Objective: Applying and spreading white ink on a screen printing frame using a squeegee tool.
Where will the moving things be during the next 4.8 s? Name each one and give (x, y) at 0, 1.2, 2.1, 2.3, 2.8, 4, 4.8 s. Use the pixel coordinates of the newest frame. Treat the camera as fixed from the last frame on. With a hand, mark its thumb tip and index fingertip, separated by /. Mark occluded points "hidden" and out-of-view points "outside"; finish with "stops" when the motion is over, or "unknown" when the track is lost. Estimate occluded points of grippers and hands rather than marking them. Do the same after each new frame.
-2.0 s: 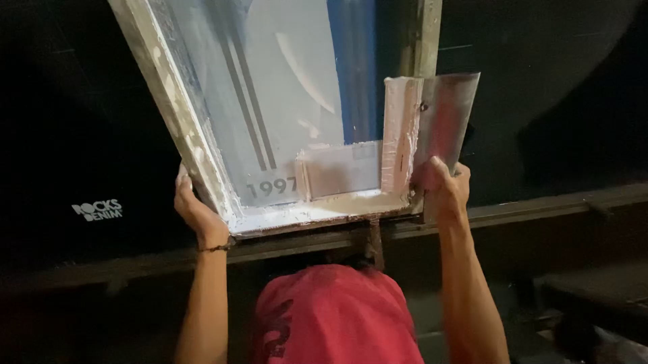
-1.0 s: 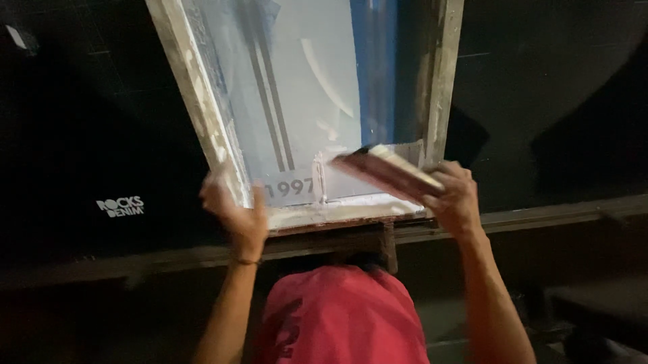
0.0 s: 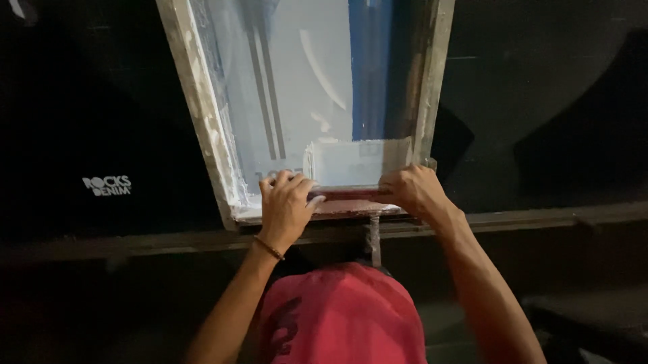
wooden screen printing frame: (312, 96) (312, 96) (312, 96) (312, 96) (312, 96) (312, 96) (316, 78)
metal-handled squeegee: (349, 196) (365, 203) (364, 213) (365, 197) (364, 203) (364, 216) (441, 155)
left hand: (323, 198)/(313, 189) (328, 225)/(332, 209) (329, 236)/(332, 219) (326, 219)/(330, 202) (327, 227)/(331, 211) (335, 235)/(328, 207) (227, 164)/(206, 156)
right hand: (371, 197)/(385, 192) (393, 197)/(395, 206) (391, 208)/(394, 216) (396, 186)/(399, 199) (390, 195)/(394, 205) (407, 211)/(399, 209) (436, 170)/(438, 192)

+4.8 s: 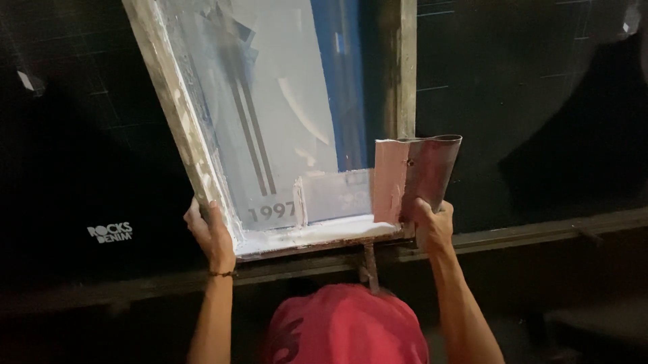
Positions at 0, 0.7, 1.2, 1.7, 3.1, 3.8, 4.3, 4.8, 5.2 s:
wooden screen printing frame: (292, 116) (286, 113) (280, 115) (281, 112) (285, 136) stops
metal-handled squeegee: (415, 180) (410, 169) (415, 167) (422, 164) (421, 166) (418, 169) (408, 171) (405, 164) (406, 165)
left hand: (213, 201)/(193, 194) (196, 197)/(193, 188) (184, 193)/(186, 181) (183, 203)/(192, 189) (185, 209)/(185, 190) (183, 212)/(186, 191) (188, 207)/(192, 192) (191, 197)/(191, 183) (189, 198)/(189, 184)
right hand: (412, 195)/(416, 216) (412, 187)/(414, 208) (413, 186)/(412, 209) (427, 191)/(422, 192) (423, 188)/(420, 206) (417, 192)/(416, 210) (413, 192)/(415, 212) (407, 186)/(411, 208) (408, 188)/(410, 208)

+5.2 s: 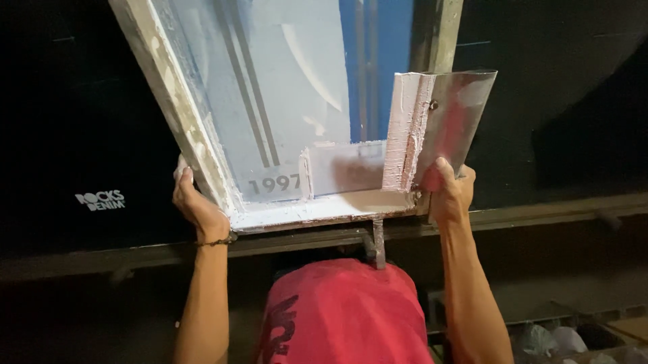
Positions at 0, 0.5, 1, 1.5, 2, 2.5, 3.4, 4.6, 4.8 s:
metal-handled squeegee: (435, 131) (379, 169) (357, 193) (358, 193) (357, 164) (356, 205) (356, 206) (357, 218) (358, 221)
left hand: (190, 165)/(189, 150) (276, 171)/(236, 144) (327, 195)/(322, 185) (325, 196)/(321, 186) (320, 181)/(321, 167) (318, 225)/(323, 214) (312, 224)/(323, 215) (312, 236)/(323, 223) (314, 237)/(321, 227)
right hand: (436, 158)/(436, 180) (402, 184)/(416, 182) (387, 187)/(401, 182) (386, 191)/(401, 185) (395, 158)/(400, 155) (390, 198)/(390, 204) (391, 195)/(393, 204) (390, 217)/(387, 209) (388, 221)/(386, 213)

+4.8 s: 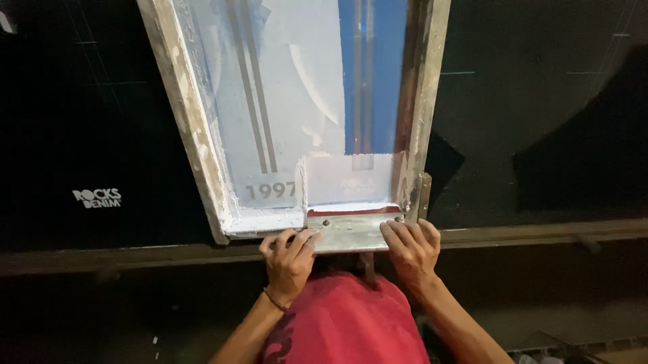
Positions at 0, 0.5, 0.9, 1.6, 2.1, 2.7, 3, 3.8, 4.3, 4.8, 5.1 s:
wooden screen printing frame: (303, 106) (303, 106) (303, 106) (301, 91) (300, 94) (298, 97) (297, 94) (303, 105) (297, 113) stops
metal-handled squeegee: (355, 230) (353, 239) (374, 200) (427, 165) (427, 158) stops
left hand: (311, 243)/(319, 233) (308, 256)/(317, 240) (285, 215)/(272, 198) (214, 178)/(195, 169) (211, 175)/(198, 175) (206, 172)/(195, 173) (205, 174)/(193, 172) (200, 169)/(189, 152) (197, 176)/(189, 159) (194, 180)/(190, 161) (191, 182)/(187, 162)
right hand: (385, 231)/(384, 223) (386, 240)/(384, 231) (399, 209)/(402, 209) (416, 183)/(421, 195) (424, 178)/(428, 193) (424, 174)/(429, 190) (425, 175)/(428, 190) (423, 174)/(423, 186) (425, 176)/(426, 181) (424, 182)/(426, 191) (424, 181)/(426, 192)

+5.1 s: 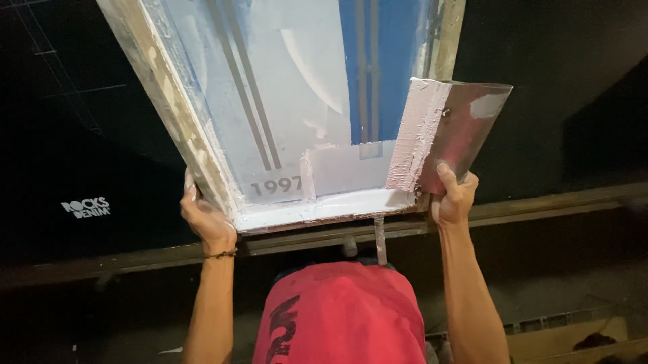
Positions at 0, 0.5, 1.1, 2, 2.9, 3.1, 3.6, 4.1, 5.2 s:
metal-handled squeegee: (446, 136) (442, 140) (432, 140) (437, 139) (361, 199) (358, 197) (359, 195) (358, 166) (357, 189)
left hand: (192, 182)/(186, 161) (189, 179)/(185, 158) (199, 172)/(190, 157) (193, 165)/(187, 147) (336, 205)/(331, 191) (333, 200)/(328, 189) (329, 200)/(326, 188) (324, 185)/(324, 167) (317, 205)/(326, 194)
right hand: (440, 162)/(442, 174) (436, 162)/(438, 174) (432, 162)/(438, 176) (433, 161)/(436, 176) (388, 199)/(403, 189) (390, 190)/(401, 185) (388, 194)/(401, 185) (395, 166)/(399, 159) (393, 183)/(391, 188)

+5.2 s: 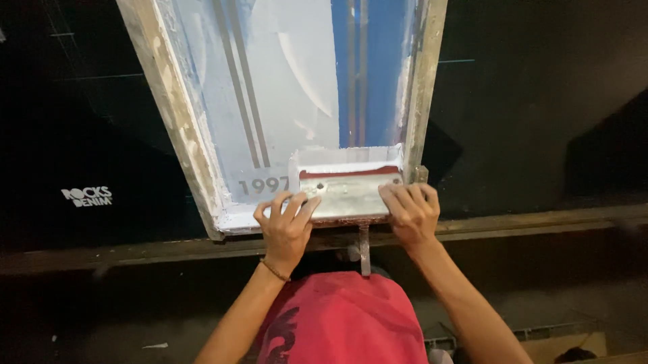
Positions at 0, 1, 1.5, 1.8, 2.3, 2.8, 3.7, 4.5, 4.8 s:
wooden screen printing frame: (294, 103) (294, 103) (294, 103) (294, 103) (294, 103) (289, 88) (279, 69) (268, 71) (268, 68)
metal-handled squeegee: (350, 193) (349, 199) (349, 224) (348, 230) (347, 230) (400, 166) (408, 142) (425, 134) (424, 135)
left hand: (310, 207)/(319, 197) (309, 214)/(316, 203) (313, 236)/(320, 227) (311, 246)/(319, 235) (314, 247)/(311, 223) (234, 187)/(193, 173) (189, 159)/(175, 155) (166, 155)/(163, 137) (164, 146)/(163, 129)
right hand: (385, 189)/(384, 194) (382, 196)/(380, 198) (381, 222)/(379, 222) (379, 230)/(374, 228) (384, 229)/(381, 221) (407, 186)/(419, 179) (411, 163)/(415, 171) (422, 156)/(423, 169) (420, 158)/(421, 174)

